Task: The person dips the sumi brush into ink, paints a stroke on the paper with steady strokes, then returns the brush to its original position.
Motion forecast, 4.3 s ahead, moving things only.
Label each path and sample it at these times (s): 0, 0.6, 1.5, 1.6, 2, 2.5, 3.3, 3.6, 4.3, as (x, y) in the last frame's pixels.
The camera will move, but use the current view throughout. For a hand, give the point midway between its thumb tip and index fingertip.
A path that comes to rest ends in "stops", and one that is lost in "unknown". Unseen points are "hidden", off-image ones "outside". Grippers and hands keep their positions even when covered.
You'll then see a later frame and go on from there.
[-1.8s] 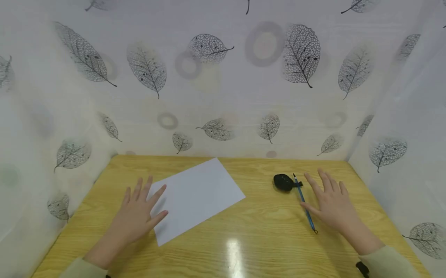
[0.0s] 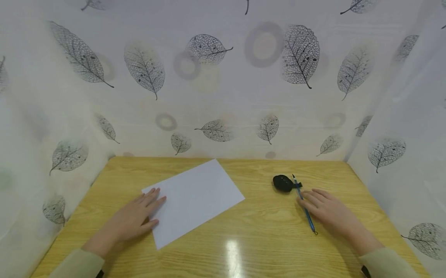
white sheet of paper: (192, 199) (193, 200) (193, 202) (193, 202) (198, 207) (206, 209) (212, 209) (212, 209) (218, 205)
blue-handled sumi brush: (305, 204) (304, 204) (303, 204) (303, 204) (306, 199) (305, 196) (306, 191) (305, 184) (308, 179)
left hand: (162, 209) (162, 212) (165, 217) (166, 218) (173, 223) (188, 229) (201, 234) (204, 233) (216, 229)
right hand: (304, 203) (304, 207) (303, 211) (304, 210) (308, 203) (307, 196) (300, 187) (302, 184) (308, 179)

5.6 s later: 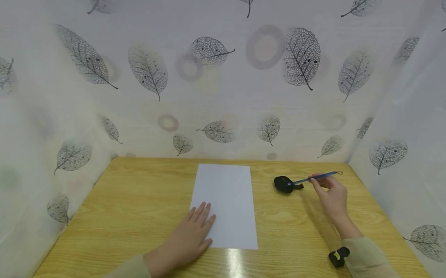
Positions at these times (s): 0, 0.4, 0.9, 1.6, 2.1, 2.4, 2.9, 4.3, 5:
blue-handled sumi brush: (311, 178) (313, 178) (312, 178) (311, 177) (319, 177) (321, 176) (326, 176) stops
left hand: (213, 229) (205, 229) (204, 229) unknown
right hand: (312, 178) (315, 177) (313, 176) (313, 176) (320, 175) (323, 175) (326, 174) stops

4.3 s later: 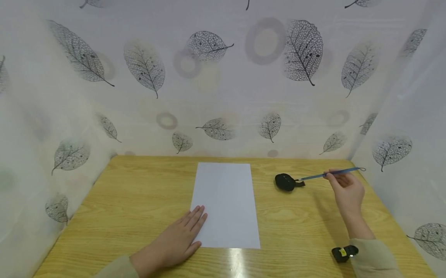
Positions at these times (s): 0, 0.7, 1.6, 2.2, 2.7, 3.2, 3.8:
blue-handled sumi brush: (326, 175) (328, 174) (331, 175) (330, 172) (324, 168) (317, 165) (307, 163)
right hand: (328, 172) (329, 171) (333, 172) (332, 170) (326, 165) (319, 163) (309, 161)

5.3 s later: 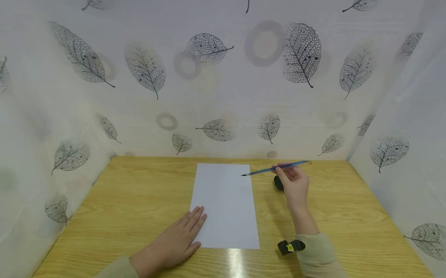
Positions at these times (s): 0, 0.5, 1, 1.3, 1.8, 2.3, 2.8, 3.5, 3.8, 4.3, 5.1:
blue-handled sumi brush: (274, 168) (264, 172) (255, 174) (250, 176) (242, 176) (236, 177) (231, 180) (226, 181) stops
right hand: (277, 167) (267, 170) (257, 173) (252, 174) (244, 174) (237, 176) (232, 178) (226, 180) (224, 181) stops

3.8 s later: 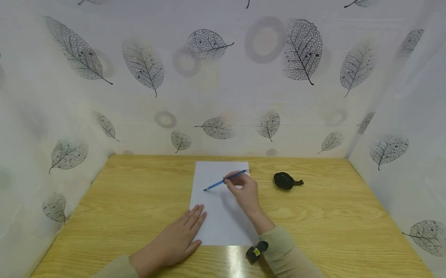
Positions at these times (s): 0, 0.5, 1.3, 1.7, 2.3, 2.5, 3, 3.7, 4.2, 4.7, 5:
blue-handled sumi brush: (225, 180) (225, 181) (225, 182) (225, 182) (227, 181) (229, 181) (235, 180) (245, 179) (251, 180) (255, 181) (258, 181)
right hand: (224, 180) (224, 181) (224, 181) (225, 182) (227, 181) (229, 181) (235, 179) (244, 179) (251, 179) (256, 181) (258, 181)

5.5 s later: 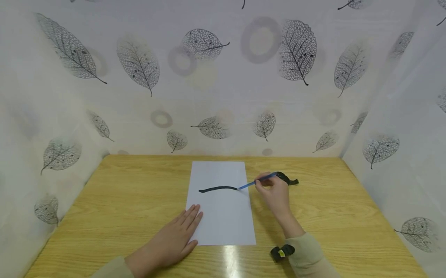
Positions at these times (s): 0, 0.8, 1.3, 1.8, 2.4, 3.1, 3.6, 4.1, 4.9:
blue-handled sumi brush: (256, 181) (256, 182) (258, 180) (261, 179) (265, 176) (273, 172) (280, 171) (285, 171) (294, 169)
right hand: (256, 182) (256, 182) (258, 179) (261, 178) (265, 176) (273, 171) (280, 171) (283, 170) (293, 168)

